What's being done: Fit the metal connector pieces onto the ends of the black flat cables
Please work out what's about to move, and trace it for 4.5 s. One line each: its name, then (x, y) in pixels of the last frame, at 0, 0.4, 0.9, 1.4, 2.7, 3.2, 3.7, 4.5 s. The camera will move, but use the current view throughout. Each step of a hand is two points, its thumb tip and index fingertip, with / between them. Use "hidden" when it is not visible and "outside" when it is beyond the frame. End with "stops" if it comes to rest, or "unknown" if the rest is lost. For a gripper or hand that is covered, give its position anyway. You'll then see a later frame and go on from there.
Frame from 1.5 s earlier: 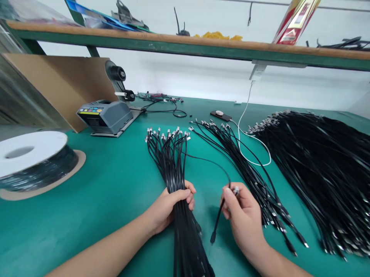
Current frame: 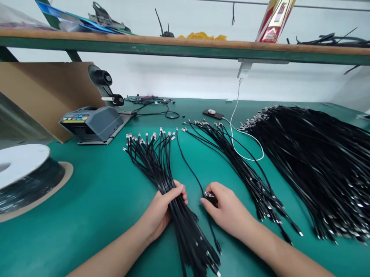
small metal nail clipper: (210, 198) (209, 188) (200, 188) (204, 205) (197, 201) (195, 201) (191, 211) (191, 211)
single black flat cable: (195, 177) (189, 167) (191, 166) (187, 167) (186, 169) (187, 167) (185, 165) (188, 163)
left hand: (184, 183)/(181, 189) (188, 186)/(184, 191) (193, 193)/(190, 190) (190, 190)/(187, 189) (190, 189)/(190, 188) (189, 189)/(189, 188) (191, 190)/(189, 190) (188, 186)/(189, 188)
right hand: (203, 199)/(207, 200) (195, 189)/(202, 197) (190, 191)/(189, 185) (190, 207)/(193, 213) (199, 202)/(193, 199) (196, 204)/(192, 201) (194, 209)/(188, 208) (193, 210)/(187, 210)

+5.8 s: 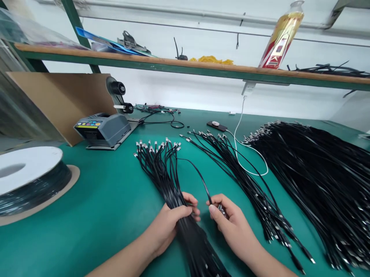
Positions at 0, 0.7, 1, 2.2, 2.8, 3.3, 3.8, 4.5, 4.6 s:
bundle of black flat cables: (177, 208) (180, 208) (185, 210) (186, 211) (185, 211) (186, 210) (183, 211) stops
small metal nail clipper: (221, 210) (217, 221) (217, 213) (214, 205) (210, 209) (212, 211) (207, 211) (213, 232) (213, 232)
single black flat cable: (197, 169) (193, 172) (201, 168) (200, 166) (199, 166) (198, 170) (196, 168) (211, 167) (211, 167)
left hand: (195, 207)/(195, 203) (198, 202)/(194, 201) (206, 215)/(200, 208) (205, 214)/(200, 211) (205, 215)/(202, 214) (205, 212)/(202, 206) (199, 209)/(198, 202) (197, 208)/(194, 204) (197, 208)/(194, 203)
right hand: (208, 205)/(207, 209) (205, 233)/(208, 235) (202, 212)/(205, 216) (214, 210)/(209, 201) (211, 213)/(204, 206) (216, 208)/(211, 201) (214, 209)/(211, 212) (200, 234)/(202, 232) (200, 232)/(206, 238)

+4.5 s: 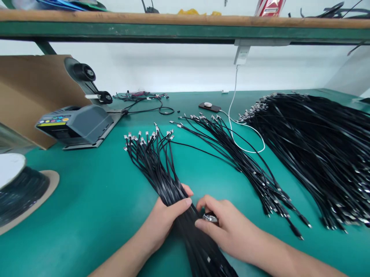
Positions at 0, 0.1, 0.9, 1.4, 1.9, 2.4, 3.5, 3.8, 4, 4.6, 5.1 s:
bundle of black flat cables: (175, 200) (176, 201) (183, 203) (180, 203) (181, 204) (177, 201) (179, 202) (180, 202) (180, 204) (174, 198) (172, 202)
small metal nail clipper: (210, 219) (210, 219) (214, 191) (211, 196) (209, 205) (204, 201) (200, 204) (200, 202) (200, 203) (226, 169) (209, 209)
single black flat cable: hidden hidden (200, 154) (198, 152) (198, 153) (202, 155) (197, 157) (198, 159) (199, 158) (198, 154) (207, 161)
left hand: (192, 198)/(189, 194) (191, 198)/(188, 193) (204, 203)/(199, 192) (200, 205)/(195, 194) (200, 204)/(194, 198) (201, 211)/(190, 200) (202, 213)/(191, 199) (202, 213)/(192, 198) (201, 212)/(191, 199) (194, 199)/(192, 198) (195, 199)/(193, 192)
right hand: (198, 223)/(200, 221) (198, 221)/(204, 226) (198, 187)/(199, 191) (210, 201)/(207, 195) (210, 208)/(206, 202) (209, 205)/(201, 198) (206, 208)/(198, 202) (205, 205)/(198, 201) (205, 203)/(199, 200) (226, 171)/(224, 171) (198, 217)/(201, 217)

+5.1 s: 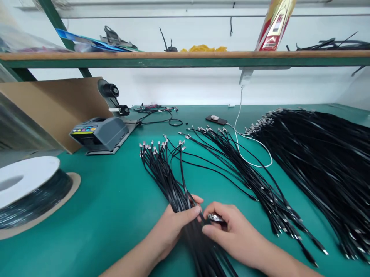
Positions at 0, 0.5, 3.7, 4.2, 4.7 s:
bundle of black flat cables: (181, 208) (178, 205) outside (109, 228) (144, 203)
left hand: (202, 206)/(200, 200) (192, 195)/(194, 205) unknown
right hand: (205, 226)/(208, 226) (207, 214)/(209, 217) (111, 276)/outside (87, 139)/(93, 144) (148, 169)/(153, 171)

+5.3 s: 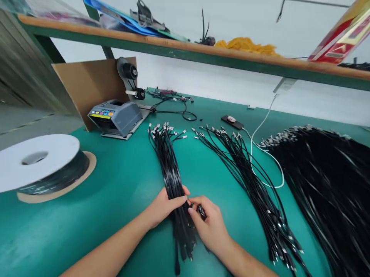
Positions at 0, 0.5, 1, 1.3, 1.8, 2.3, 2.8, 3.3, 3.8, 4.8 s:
small metal nail clipper: (201, 212) (205, 182) (203, 195) (201, 204) (195, 201) (193, 201) (192, 200) (197, 198) (203, 192) (192, 201)
single black flat cable: hidden (195, 152) (193, 145) (200, 150) (202, 155) (203, 157) stops
left hand: (190, 197)/(188, 193) (190, 194)/(186, 194) (188, 200)/(189, 200) (190, 202)/(183, 199) (187, 201)/(184, 202) (188, 203)/(185, 202) (189, 203)/(185, 204) (189, 202)/(184, 203) (190, 199)/(189, 200) (189, 201)/(184, 200)
right hand: (191, 209)/(186, 204) (197, 177)/(198, 175) (196, 180)/(199, 180) (198, 204)/(200, 202) (199, 204)/(191, 196) (194, 202)/(192, 197) (193, 201)/(192, 197) (196, 198)/(193, 195) (200, 196)/(198, 192) (195, 206)/(190, 202)

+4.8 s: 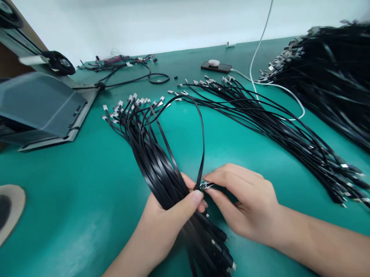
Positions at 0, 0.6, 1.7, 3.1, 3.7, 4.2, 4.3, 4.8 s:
bundle of black flat cables: (172, 192) (172, 192) (167, 194) (177, 200) (171, 199) (174, 198) stops
small metal nail clipper: (206, 185) (218, 183) (226, 186) (225, 182) (222, 209) (222, 206) (223, 208) (222, 203)
single black flat cable: (199, 112) (200, 112) (201, 138) (224, 131) stops
left hand: (201, 188)/(192, 188) (201, 188)/(192, 187) (201, 193)/(195, 183) (206, 199)/(206, 189) (193, 214)/(203, 183) (207, 202)/(206, 188) (205, 201)/(203, 188) (200, 205)/(205, 184)
right hand: (212, 190)/(204, 189) (219, 185)/(211, 181) (220, 195)/(209, 193) (225, 190)/(219, 188) (203, 216)/(204, 220) (202, 220)/(210, 215) (205, 213)/(213, 217) (201, 221)/(204, 214)

